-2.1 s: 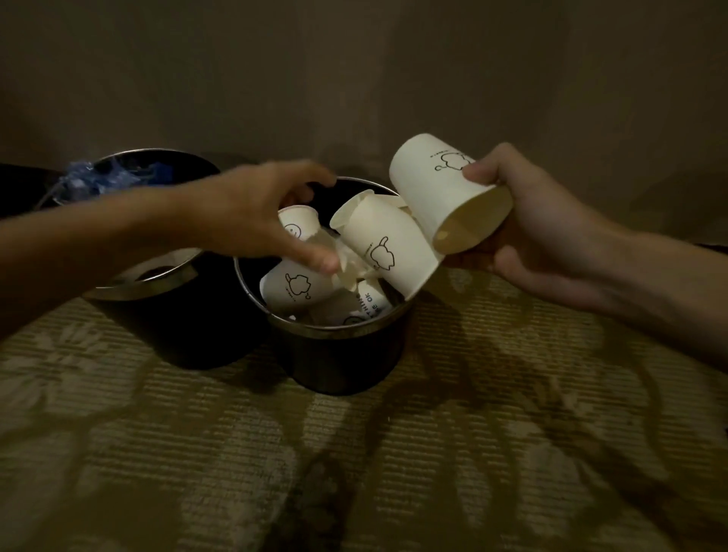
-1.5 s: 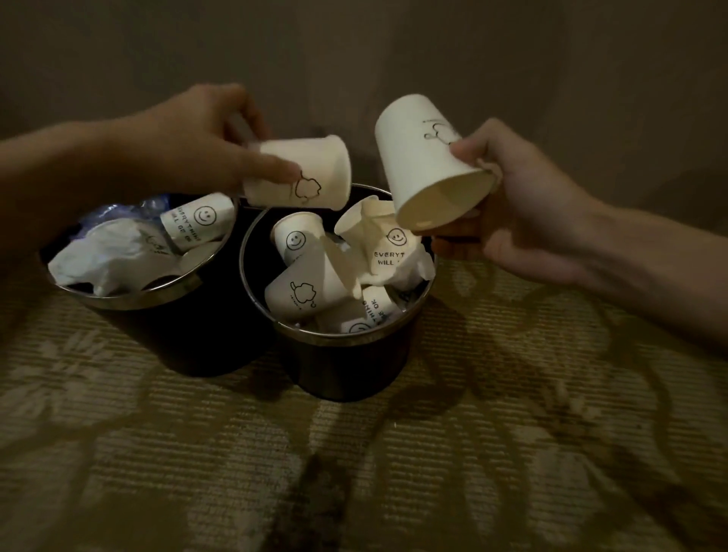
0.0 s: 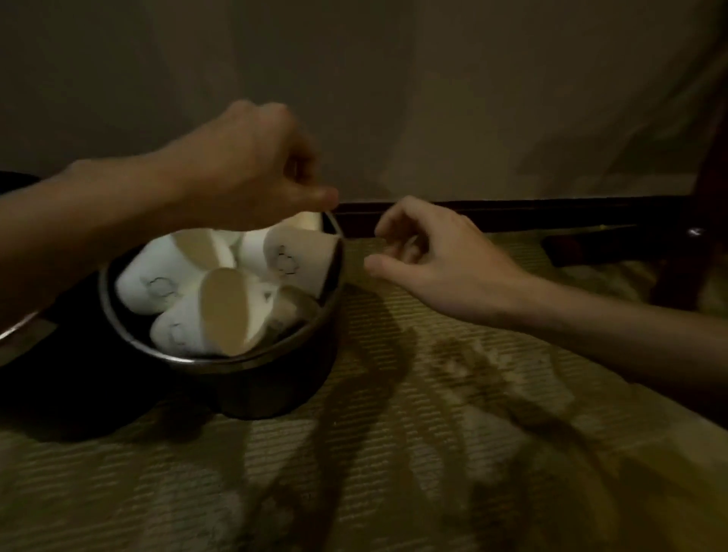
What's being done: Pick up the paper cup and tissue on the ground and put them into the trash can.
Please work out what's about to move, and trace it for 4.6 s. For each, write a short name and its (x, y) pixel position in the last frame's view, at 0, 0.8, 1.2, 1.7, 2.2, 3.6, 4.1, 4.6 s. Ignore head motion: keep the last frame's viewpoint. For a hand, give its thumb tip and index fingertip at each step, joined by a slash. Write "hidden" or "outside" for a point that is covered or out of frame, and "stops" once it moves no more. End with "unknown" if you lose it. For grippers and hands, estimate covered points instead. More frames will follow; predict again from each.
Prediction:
white paper cup with cloud drawing: hidden outside outside outside outside outside outside (504, 317)
crushed white paper cup: hidden outside outside outside outside outside outside (559, 435)
crumpled white tissue: hidden outside outside outside outside outside outside (663, 301)
white plastic utensil: hidden outside outside outside outside outside outside (618, 290)
left hand: (342, 195)/(303, 204) outside outside outside outside outside outside (602, 319)/(518, 309)
right hand: (357, 257)/(371, 240) outside outside outside outside outside outside (640, 313)/(618, 330)

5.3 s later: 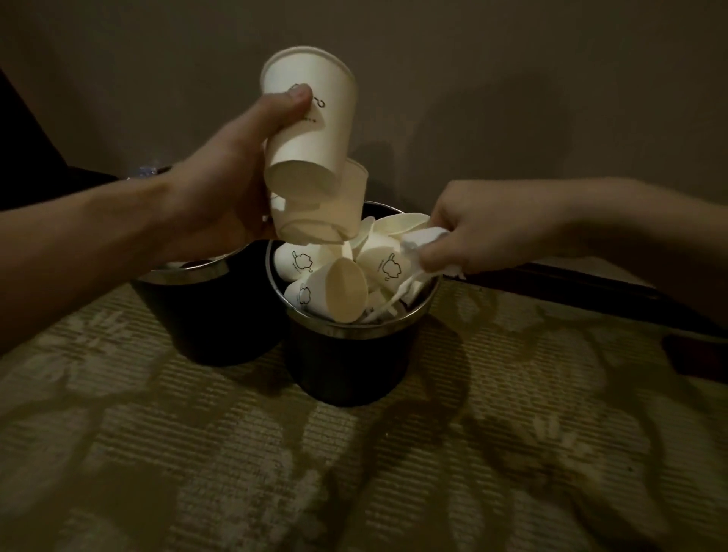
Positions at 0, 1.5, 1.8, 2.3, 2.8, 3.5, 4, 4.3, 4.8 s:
white paper cup with cloud drawing: (308, 120) (260, 118) (276, 137) (349, 178) (412, 222) (403, 229) (457, 217) hidden hidden
crushed white paper cup: (321, 211) (349, 189) (347, 226) (338, 228) hidden hidden hidden hidden hidden
crumpled white tissue: (430, 245) (369, 301) (369, 301) (369, 301) (369, 301) (369, 301) hidden hidden hidden
left hand: (309, 98)/(341, 152) (273, 91)/(298, 133) (297, 120)/(308, 158) (335, 145)/(338, 185) (411, 209)/(423, 168) (416, 212)/(415, 190) outside/(684, 321) outside unknown
right hand: (408, 258)/(439, 277) (339, 186)/(359, 155) (343, 180)/(352, 191) (381, 182)/(389, 160) (422, 238)/(436, 204) (421, 221)/(422, 211) outside outside unknown

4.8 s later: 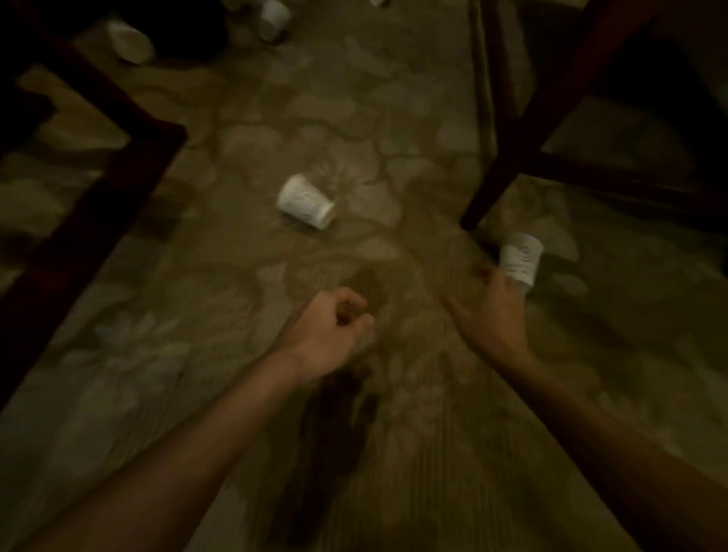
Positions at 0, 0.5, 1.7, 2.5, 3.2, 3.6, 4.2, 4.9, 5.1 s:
smiley face paper cup: (521, 258) (494, 265) (238, 399) hidden hidden hidden hidden outside outside
doodle-patterned paper cup: (306, 201) (306, 201) (315, 369) hidden hidden hidden hidden outside outside
left hand: (373, 317)/(370, 308) (479, 269)/(468, 268) (245, 384)/(240, 377) unknown
right hand: (443, 291)/(480, 269) (498, 268)/(521, 259) (296, 399)/(328, 351) unknown

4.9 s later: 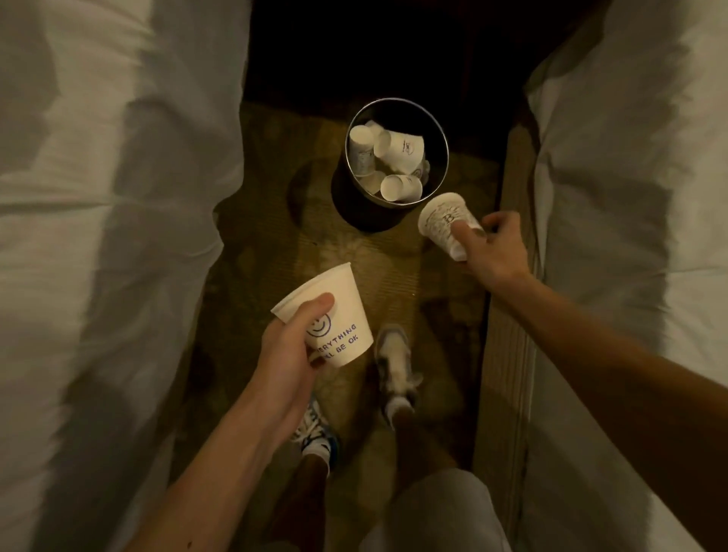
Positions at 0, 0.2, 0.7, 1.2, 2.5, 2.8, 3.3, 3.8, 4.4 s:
smiley face paper cup: (326, 315) (331, 278) (358, 217) (370, 180) (409, 125) (417, 126) (417, 126) hidden hidden
doodle-patterned paper cup: (450, 225) (440, 188) (431, 166) (428, 163) (434, 168) (434, 168) (434, 168) hidden hidden
left hand: (332, 305)/(333, 297) (339, 249)/(335, 257) (369, 172)/(361, 195) (381, 150)/(354, 146) (389, 112)/(382, 115) (329, 131)/(307, 149) unknown
right hand: (456, 219)/(481, 216) (442, 178)/(465, 173) (425, 152)/(444, 146) (415, 144)/(429, 136) (421, 123)/(422, 106) (366, 175)/(370, 165) unknown

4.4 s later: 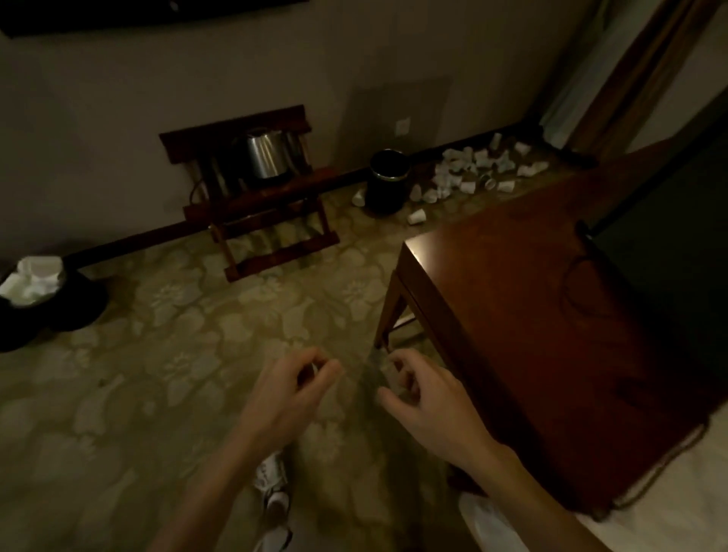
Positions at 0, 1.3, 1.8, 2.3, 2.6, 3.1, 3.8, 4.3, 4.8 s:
plain white paper cup: (417, 216) (417, 216) (417, 216) (417, 216) (418, 216) (412, 222) (390, 208) (391, 208) (394, 189)
paper cup with dark spot: (358, 198) (358, 198) (358, 198) (358, 198) (358, 198) (358, 198) (358, 198) (359, 195) (380, 188)
left hand: (339, 360)/(331, 384) (407, 139)/(404, 145) (418, 187)/(416, 189) (415, 218)/(412, 213) (421, 216)/(412, 214) (411, 223)/(407, 217) (369, 200)/(368, 194) (366, 196)/(366, 194) (384, 182)/(383, 181)
right hand: (375, 387)/(381, 360) (413, 151)/(418, 153) unknown

